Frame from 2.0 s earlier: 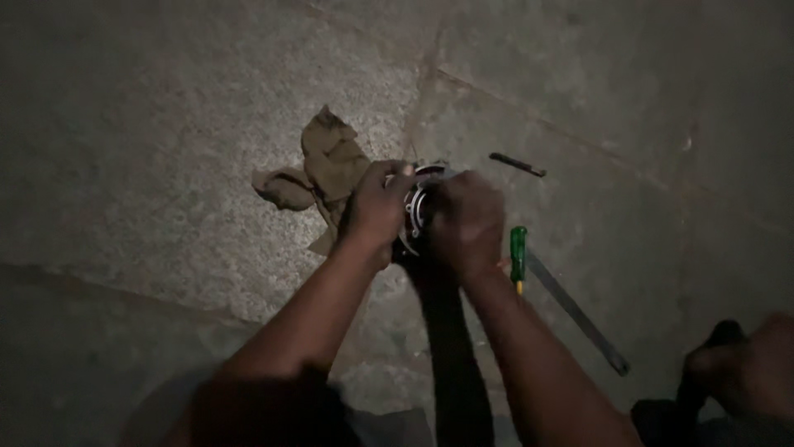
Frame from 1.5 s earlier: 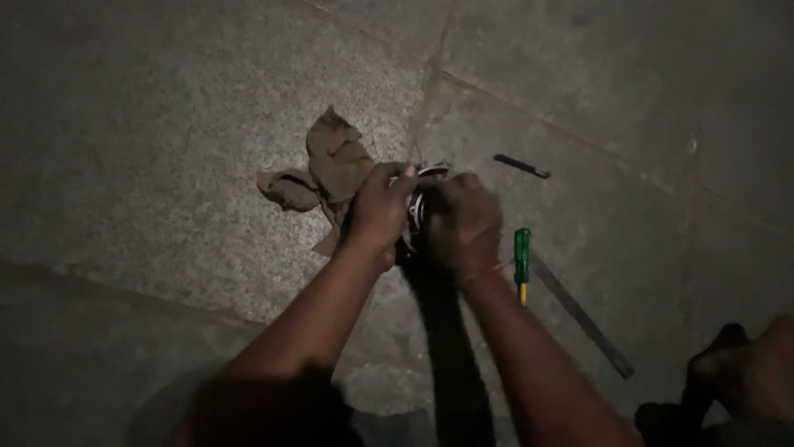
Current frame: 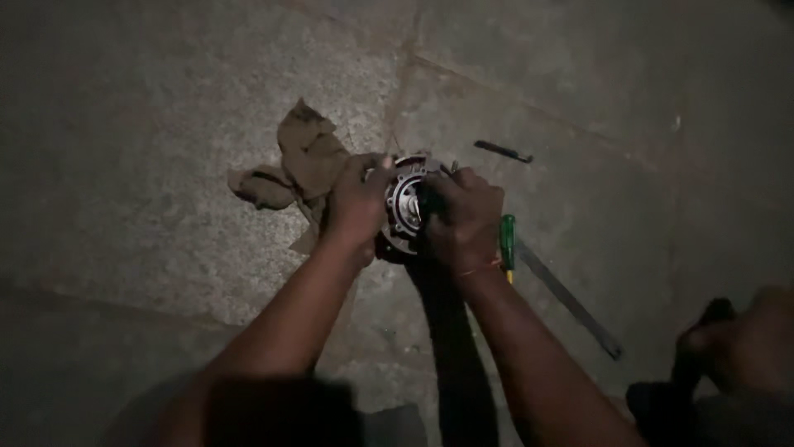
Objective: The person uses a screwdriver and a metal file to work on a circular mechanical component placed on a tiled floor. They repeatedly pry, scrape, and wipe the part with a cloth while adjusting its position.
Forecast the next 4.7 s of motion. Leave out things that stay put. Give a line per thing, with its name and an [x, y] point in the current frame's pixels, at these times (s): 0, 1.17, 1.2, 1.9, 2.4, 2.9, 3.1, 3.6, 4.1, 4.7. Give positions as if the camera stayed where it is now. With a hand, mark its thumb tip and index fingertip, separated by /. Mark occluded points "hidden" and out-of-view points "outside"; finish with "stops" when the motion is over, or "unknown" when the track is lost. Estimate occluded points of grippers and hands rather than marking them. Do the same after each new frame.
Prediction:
circular metal component: [408, 206] [422, 197] [422, 199] [418, 205] [414, 205] [424, 198] [422, 193] [420, 199] [414, 181] [423, 189]
long flat metal blade: [567, 298] [567, 298] [567, 298] [567, 298] [567, 298] [567, 298] [567, 298] [567, 298] [567, 298] [544, 257]
small dark sandpaper piece: [431, 194] [405, 233] [409, 235] [443, 203] [433, 183] [422, 238] [404, 224] [417, 237] [442, 287] [446, 288]
left hand: [393, 158]/[397, 159] [397, 157]/[399, 155] [398, 158]/[399, 156] [392, 156]/[396, 157] [392, 154]/[399, 154] [394, 153]/[397, 157] [395, 156]/[395, 160] [393, 154]/[394, 159] [376, 147]/[369, 139] [400, 155]/[395, 144]
right hand: [440, 211]/[432, 186] [412, 246]/[405, 232] [416, 256]/[409, 240] [445, 216]/[443, 201] [442, 198]/[437, 176] [433, 249]/[421, 226] [407, 245]/[407, 218] [431, 254]/[420, 229] [469, 294]/[467, 281] [544, 261]/[553, 250]

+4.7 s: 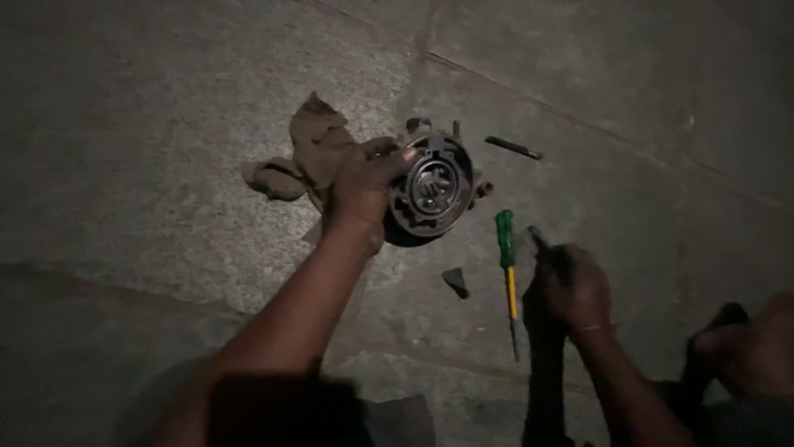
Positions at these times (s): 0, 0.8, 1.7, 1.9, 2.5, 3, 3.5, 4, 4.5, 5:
circular metal component: [432, 185] [446, 168] [460, 170] [460, 172] [429, 182] [428, 183] [429, 183] [429, 182] [428, 179] [428, 168]
long flat metal blade: [552, 255] [593, 290] [468, 228] [460, 227] [462, 220] [563, 276] [570, 226] [576, 177] [552, 238] [539, 247]
left hand: [410, 150]/[405, 140] [440, 158]/[417, 133] [455, 172]/[440, 141] [450, 174]/[438, 144] [391, 154]/[403, 153] [388, 156]/[399, 154] [391, 154]/[397, 153] [390, 153]/[397, 151] [390, 155]/[405, 154] [391, 158]/[392, 152]
right hand: [551, 259]/[560, 248] [492, 206]/[488, 198] [460, 225]/[463, 222] [457, 216]/[456, 227] [461, 233]/[465, 214] [465, 232]/[466, 216] [481, 214]/[472, 197] [475, 215]/[461, 191] [440, 224]/[444, 209] [415, 198]/[426, 192]

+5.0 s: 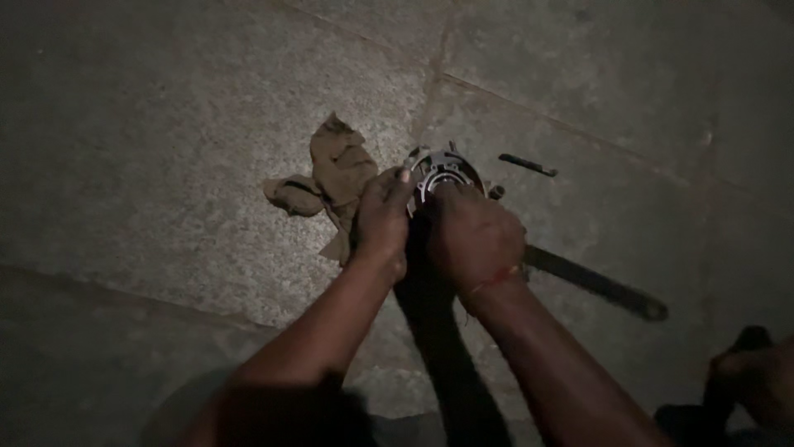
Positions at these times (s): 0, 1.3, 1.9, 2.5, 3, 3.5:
circular metal component: [443, 184] [448, 200] [447, 202] [445, 200] stops
long flat metal blade: [555, 264] [640, 161] [613, 142] [611, 160] [514, 226] [623, 308]
right hand: [430, 213]/[441, 208] [522, 166]/[516, 160] [479, 188]/[483, 170] [476, 202]/[478, 191] [518, 242]/[517, 227] [533, 245]/[541, 230]

